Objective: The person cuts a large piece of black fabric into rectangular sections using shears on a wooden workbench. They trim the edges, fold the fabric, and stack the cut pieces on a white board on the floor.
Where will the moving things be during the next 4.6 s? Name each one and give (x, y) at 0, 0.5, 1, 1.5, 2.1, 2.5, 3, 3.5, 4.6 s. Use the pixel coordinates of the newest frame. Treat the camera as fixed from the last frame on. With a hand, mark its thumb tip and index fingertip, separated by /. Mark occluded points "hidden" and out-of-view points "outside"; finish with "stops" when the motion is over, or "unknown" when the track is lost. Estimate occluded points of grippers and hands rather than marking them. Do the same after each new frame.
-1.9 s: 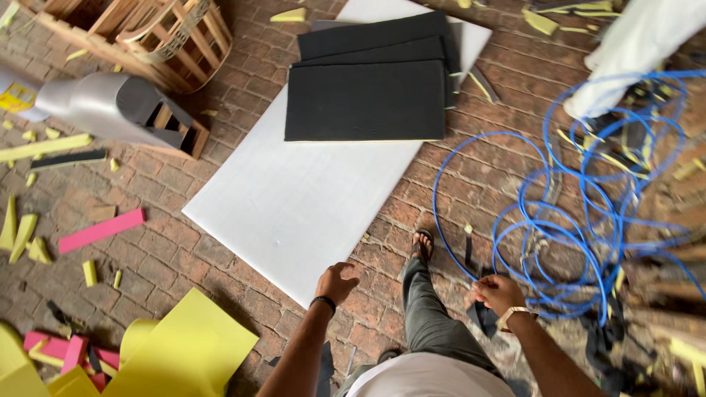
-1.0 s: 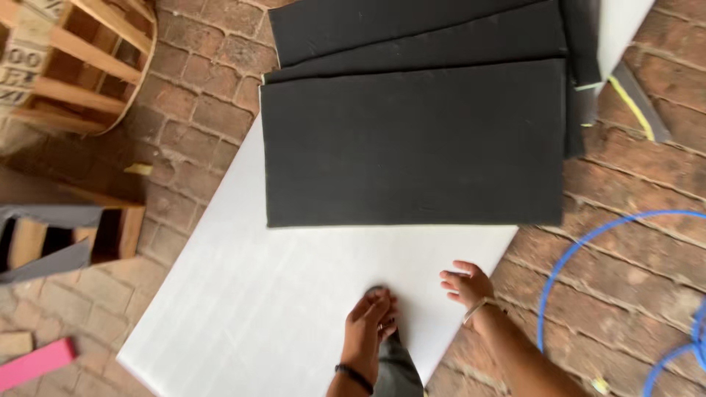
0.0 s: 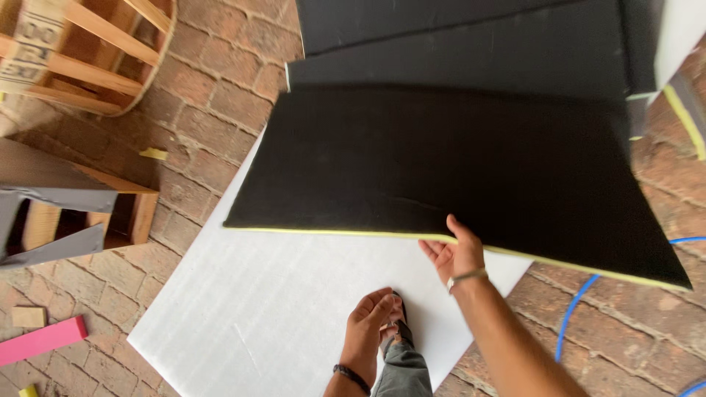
black and grey foam-backed fabric panel: (447, 171) outside outside hidden hidden hidden hidden hidden hidden
left hand: (388, 294)/(388, 290) outside/(470, 365) outside outside outside unknown
right hand: (450, 216)/(438, 224) outside outside outside unknown

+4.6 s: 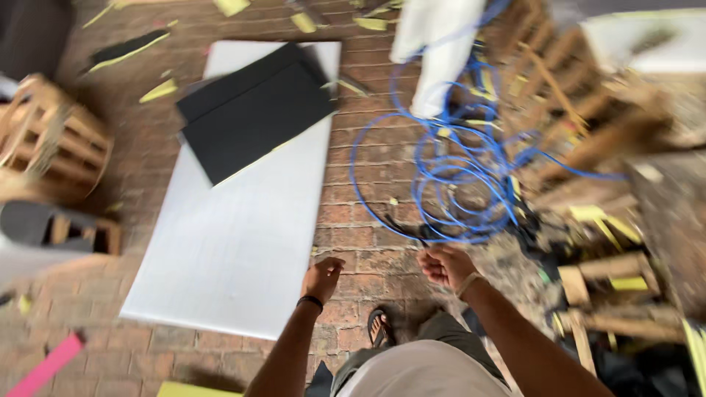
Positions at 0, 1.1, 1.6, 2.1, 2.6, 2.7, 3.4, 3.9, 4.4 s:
black and grey foam-backed fabric panel: (259, 122) (259, 122) (259, 122) (260, 82) (250, 106) (254, 103) (248, 90) (258, 118) (295, 68)
left hand: (339, 265)/(342, 261) (267, 141)/(269, 140) (231, 124)/(236, 125) (221, 129)/(226, 132) (228, 118)/(231, 121) (226, 117)/(228, 119) (222, 100)/(211, 104) (228, 88)/(225, 89) (274, 91)/(279, 73)
right hand: (432, 249)/(425, 253) (318, 120)/(319, 124) (273, 132)/(275, 137) (265, 100)/(266, 109) (254, 109)/(258, 118) (255, 111)/(260, 119) (246, 78)/(246, 83) (249, 94)/(238, 104) (271, 73)/(283, 82)

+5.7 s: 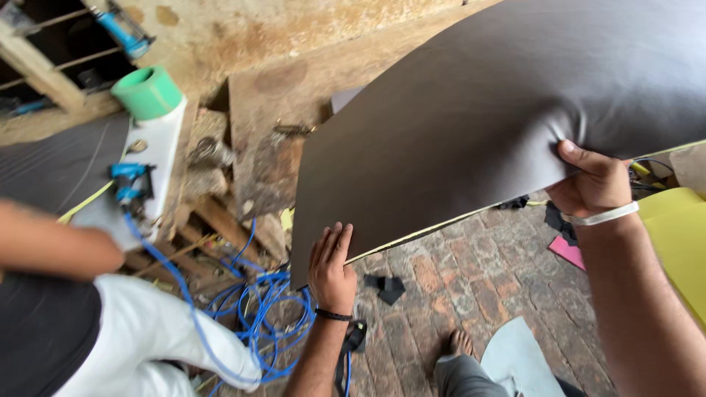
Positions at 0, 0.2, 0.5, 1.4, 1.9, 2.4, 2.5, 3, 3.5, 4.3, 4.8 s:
black and grey foam-backed fabric panel: (491, 127) (513, 82) (515, 78) (481, 107) (482, 103) (474, 100) stops
left hand: (341, 256)/(350, 225) (378, 182)/(394, 158) (405, 165)/(415, 144) (371, 164)/(354, 162) (371, 167)/(357, 174) (369, 162)/(360, 171) (369, 160)/(360, 168) (361, 161)/(351, 164) stops
right hand: (562, 142)/(549, 119) (585, 104)/(576, 83) (537, 124)/(532, 128) (518, 150)/(519, 166) (526, 139)/(526, 151) (527, 139)/(531, 147) (528, 139)/(532, 147) (521, 142)/(524, 148) (522, 136)/(519, 153) (516, 142)/(516, 147) (516, 139)/(515, 149)

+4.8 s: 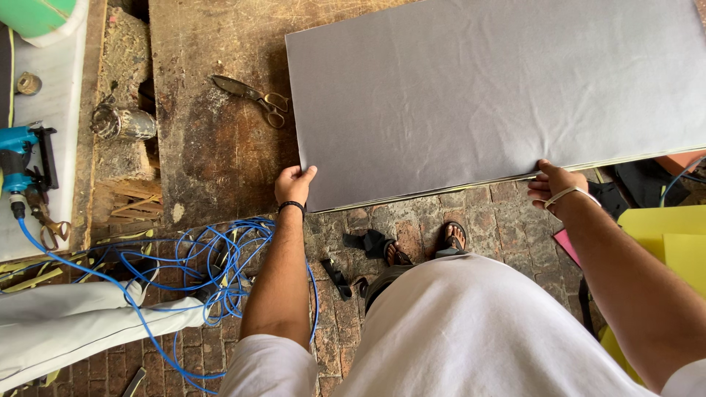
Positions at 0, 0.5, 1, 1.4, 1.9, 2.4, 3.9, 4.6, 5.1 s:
black and grey foam-backed fabric panel: (496, 90) (498, 91) (500, 91) (496, 92) (496, 95) (489, 108) hidden hidden hidden
left hand: (311, 170)/(302, 171) (310, 170)/(306, 172) (310, 170)/(305, 173) (319, 173)/(313, 178) (311, 173)/(308, 178) (307, 177)/(300, 177) outside outside outside
right hand: (541, 163)/(536, 176) (540, 161)/(540, 174) (546, 160)/(545, 169) (541, 160)/(542, 169) (546, 161)/(546, 169) (533, 169)/(534, 179) outside outside outside

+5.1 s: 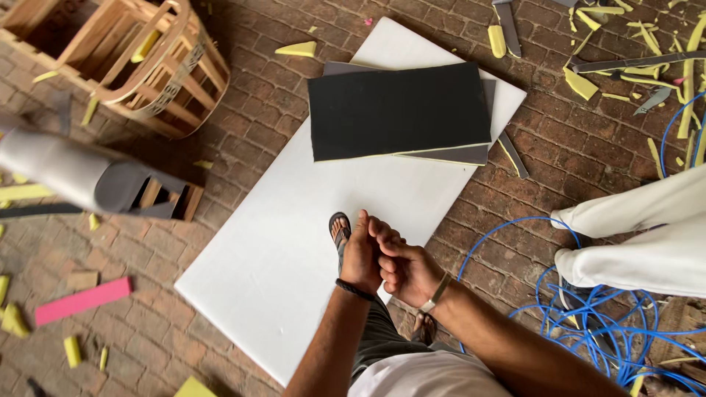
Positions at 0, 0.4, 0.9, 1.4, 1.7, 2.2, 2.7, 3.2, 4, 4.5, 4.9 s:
black and grey foam-backed fabric panel: (398, 111) (398, 111) (398, 111) (333, 86) (344, 83) (356, 80) (400, 221) (413, 295) outside hidden hidden
grey foam-backed fabric panel with black underside: (458, 154) (458, 154) (458, 154) (458, 154) (458, 154) (258, 153) (319, 203) (416, 282) outside outside outside
left hand: (358, 209)/(371, 232) (335, 154)/(348, 163) (309, 162)/(313, 170) (302, 140)/(301, 150) (305, 137)/(303, 144) (308, 125)/(310, 131) (343, 189)/(342, 189) (399, 244)/(398, 236) outside outside unknown
right hand: (386, 240)/(388, 244) (368, 176)/(363, 182) (364, 150)/(366, 154) (367, 131)/(370, 140) (368, 138)/(371, 146) (397, 138)/(402, 155) (444, 233)/(438, 247) (441, 370)/(434, 371) outside outside unknown

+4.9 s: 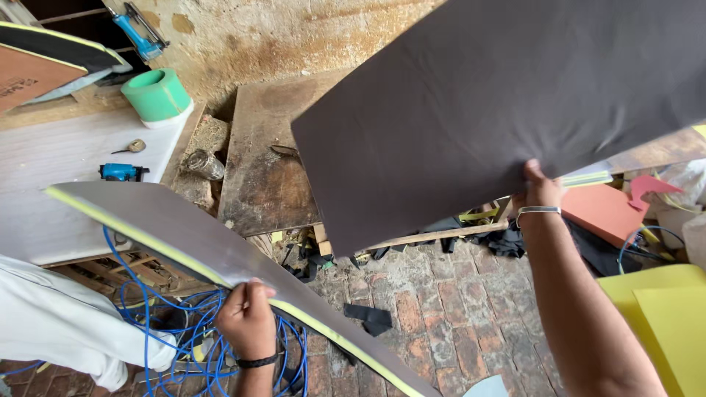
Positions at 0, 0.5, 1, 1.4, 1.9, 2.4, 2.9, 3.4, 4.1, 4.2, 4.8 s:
black and grey foam-backed fabric panel: (496, 105) (481, 134) (480, 124) (565, 70) (565, 70) hidden hidden hidden hidden hidden hidden
grey foam-backed fabric panel with black underside: (243, 276) (277, 224) (324, 201) (430, 171) (490, 51) (469, 130) (465, 124) (461, 117) (569, 77) (569, 77) hidden
left hand: (258, 284)/(272, 289) (303, 217)/(316, 221) (365, 183)/(377, 190) (439, 100)/(443, 111) (442, 25)/(445, 37) (409, 191)/(416, 195) (450, 180)/(425, 181) (535, 182)/(529, 170) (689, 124)/(686, 120) (697, 120)/(693, 115) (623, 123)/(617, 117)
right hand: (535, 164)/(541, 163) (510, 175)/(511, 175) (483, 184)/(478, 190) (566, 206)/(559, 198) (653, 48)/(636, 42) (538, 173)/(522, 159) (527, 179)/(521, 164) (628, 207)/(631, 209) outside/(703, 115) outside/(705, 114) (642, 144)/(613, 131)

